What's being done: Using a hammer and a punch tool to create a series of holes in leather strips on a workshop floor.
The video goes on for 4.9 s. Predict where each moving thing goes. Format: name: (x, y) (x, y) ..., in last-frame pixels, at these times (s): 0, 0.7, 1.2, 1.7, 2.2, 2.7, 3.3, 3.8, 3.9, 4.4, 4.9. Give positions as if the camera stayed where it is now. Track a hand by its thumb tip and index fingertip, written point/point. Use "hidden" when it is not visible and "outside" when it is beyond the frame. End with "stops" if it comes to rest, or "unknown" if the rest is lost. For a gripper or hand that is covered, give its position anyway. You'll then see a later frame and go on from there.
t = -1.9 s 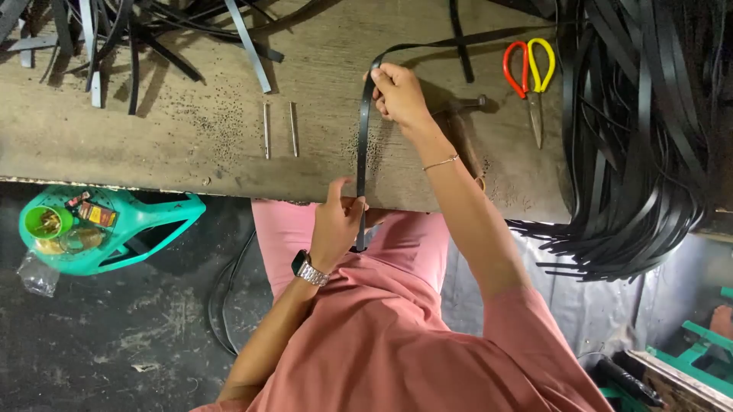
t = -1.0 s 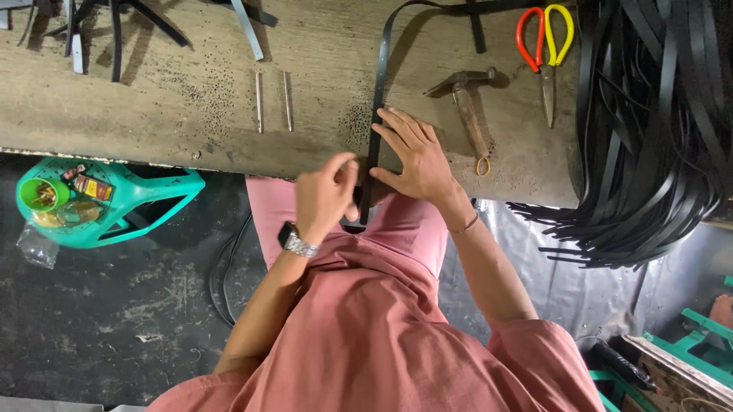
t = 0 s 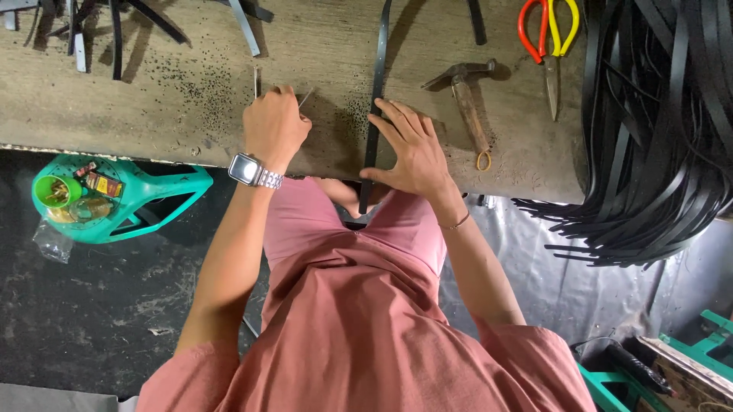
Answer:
thin metal hole punch: (301, 102) (361, 102) (367, 98) (371, 93) (376, 104) (366, 105) (371, 104) (372, 106) (373, 109) (376, 119) (366, 129)
wooden-handled hammer: (467, 98) (467, 98) (467, 98) (467, 98) (467, 98) (467, 98) (467, 98) (467, 98) (467, 98) (472, 99) (461, 146)
left hand: (297, 116)/(288, 105) (349, 103)/(355, 105) (367, 109)/(369, 107) (370, 108)/(373, 108) (377, 120)/(373, 124) (369, 110)/(370, 117) (371, 112)/(372, 117) (371, 115)/(373, 122) (373, 117)/(373, 125) (383, 121)/(383, 127) (383, 125)/(382, 132)
right hand: (356, 177)/(369, 117) (368, 155)/(379, 118) (366, 156)/(379, 108) (366, 155)/(379, 108) (365, 155)/(380, 110) (368, 155)/(379, 110) (368, 156)/(380, 110) (366, 157)/(380, 111) (366, 157)/(381, 112) (466, 119)/(488, 114) (430, 164)/(456, 165)

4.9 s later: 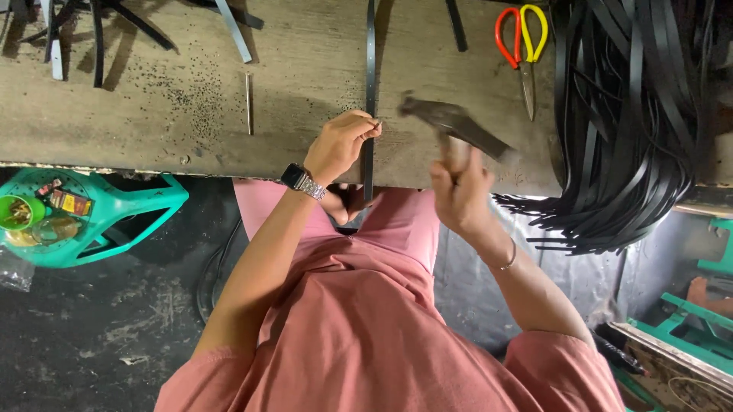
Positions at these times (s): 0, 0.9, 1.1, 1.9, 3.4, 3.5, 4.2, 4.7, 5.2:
thin metal hole punch: (374, 125) (375, 129) (376, 132) (376, 125) (364, 99) (364, 99) (374, 110) stops
wooden-handled hammer: (456, 143) (425, 151) (420, 147) (475, 118) (479, 110) (479, 110) (477, 115) (419, 125) (535, 156)
left hand: (375, 127)/(375, 133) (382, 133)/(374, 140) (380, 133)/(372, 140) (375, 129)/(386, 120) (369, 94)/(369, 101) (370, 94)/(370, 102) (378, 108)/(378, 115) (378, 117)/(374, 120) (378, 116)/(375, 121)
right hand: (426, 162)/(450, 162) (410, 175)/(427, 182) (408, 173)/(426, 180) (469, 138)/(486, 121) (367, 143)/(377, 113) (367, 145)/(377, 113) (470, 129)/(488, 126) (420, 146)/(435, 153) (474, 172)/(485, 161)

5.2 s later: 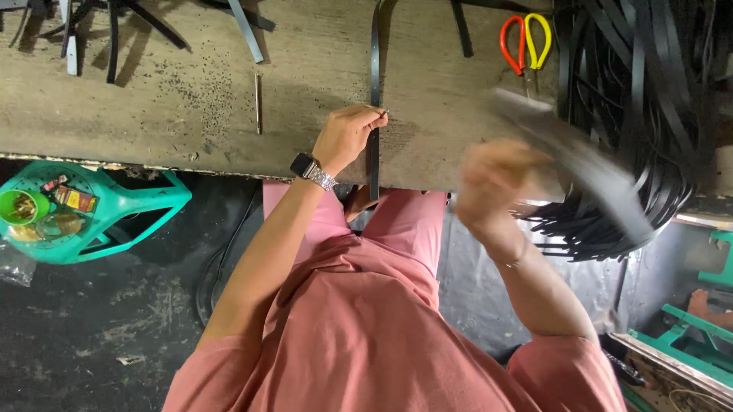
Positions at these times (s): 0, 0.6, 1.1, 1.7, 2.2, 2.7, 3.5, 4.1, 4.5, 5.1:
thin metal hole punch: (380, 114) (381, 118) (381, 114) (383, 118) (361, 90) (366, 90) (381, 104) stops
wooden-handled hammer: (538, 158) (491, 111) (448, 117) (482, 108) (482, 108) (482, 108) (486, 112) (422, 108) (423, 120) (484, 106)
left hand: (383, 119)/(381, 124) (378, 122)/(382, 123) (379, 120)/(380, 123) (387, 120)/(382, 120) (369, 83)/(367, 90) (373, 86)/(371, 93) (381, 105)/(382, 107) (380, 107)/(374, 115) (380, 106)/(377, 113) (387, 110)/(383, 106)
right hand: (479, 174)/(488, 164) (481, 125)/(489, 135) (442, 140)/(458, 153) (384, 130)/(389, 119) (377, 128)/(385, 110) (376, 127)/(388, 117) (481, 124)/(496, 121) (417, 126)/(432, 140) (414, 134)/(436, 140) (413, 119)/(414, 100)

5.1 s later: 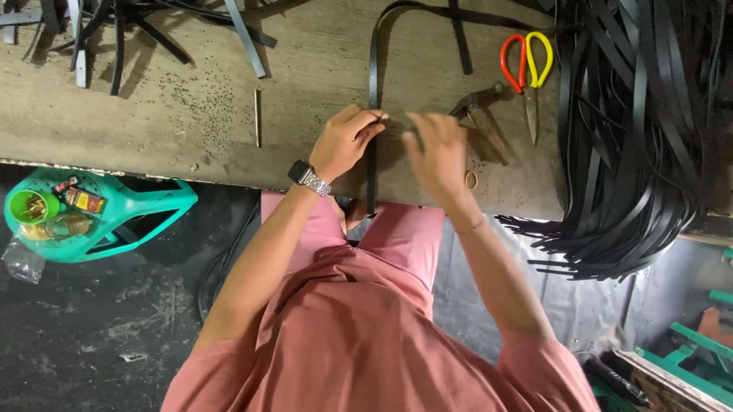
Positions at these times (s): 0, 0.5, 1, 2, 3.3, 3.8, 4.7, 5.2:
long black leather strip: (373, 90) (373, 91) (374, 95) (373, 117) stops
thin metal hole punch: (379, 119) (343, 72) (351, 119) (363, 132) stops
left hand: (384, 126)/(380, 122) (348, 70)/(354, 77) (353, 115)/(355, 115) (368, 131)/(367, 134) (373, 135)/(371, 139) (375, 138)/(371, 141) (370, 132)/(362, 137) (370, 134)/(361, 138)
right hand: (411, 135)/(413, 116) (370, 132)/(376, 112) (366, 165)/(380, 134) (362, 186)/(378, 154) (363, 186)/(380, 153) (362, 187)/(385, 149) (363, 186)/(380, 156) (363, 185)/(384, 158)

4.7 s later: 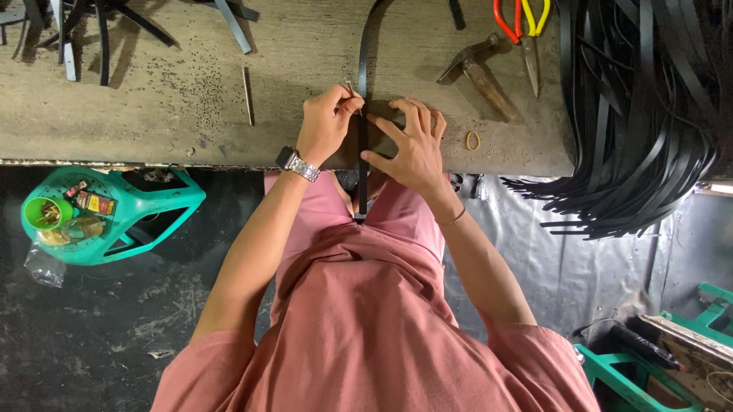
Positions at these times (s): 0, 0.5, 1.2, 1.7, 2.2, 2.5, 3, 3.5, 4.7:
thin metal hole punch: (354, 96) (358, 100) (366, 105) (365, 108) (368, 109) (368, 104) (367, 106) (364, 110) (363, 111)
wooden-handled hammer: (482, 79) (482, 79) (482, 78) (441, 111) (404, 117) (428, 109) (440, 108) (452, 105) (446, 108)
left hand: (362, 97)/(355, 104) (363, 99)/(353, 105) (371, 109)/(361, 114) (371, 109)/(358, 116) (377, 115)/(373, 121) (376, 112)/(371, 115) (377, 115)/(373, 117) (372, 112)/(374, 116) (372, 111)/(376, 108)
right hand: (360, 155)/(375, 122) (360, 154)/(379, 124) (484, 97)/(500, 88) (421, 142)/(441, 139) (403, 143)/(422, 141) (413, 141)/(433, 145) (420, 142)/(438, 156) (432, 144)/(450, 149) (441, 133)/(458, 141)

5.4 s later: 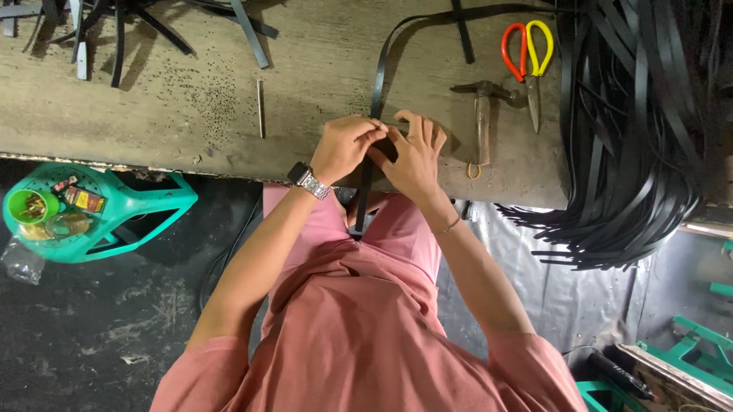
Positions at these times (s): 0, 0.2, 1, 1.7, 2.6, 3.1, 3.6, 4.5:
thin metal hole punch: (378, 127) (351, 107) (363, 118) (370, 127) (378, 134) stops
wooden-handled hammer: (483, 117) (483, 117) (483, 117) (483, 117) (470, 152) (561, 182) (559, 209) (485, 127)
left hand: (384, 127)/(380, 131) (348, 100)/(358, 107) (368, 114)/(370, 117) (377, 126)/(374, 132) (379, 134)/(377, 141) (382, 134)/(374, 143) (382, 137)/(372, 144) (382, 133)/(378, 138)
right hand: (371, 148)/(386, 131) (368, 150)/(380, 130) (367, 163)/(377, 131) (367, 165)/(382, 136) (453, 174)/(461, 170) (420, 173)/(433, 180) (493, 217)/(480, 190) (375, 149)/(386, 144)

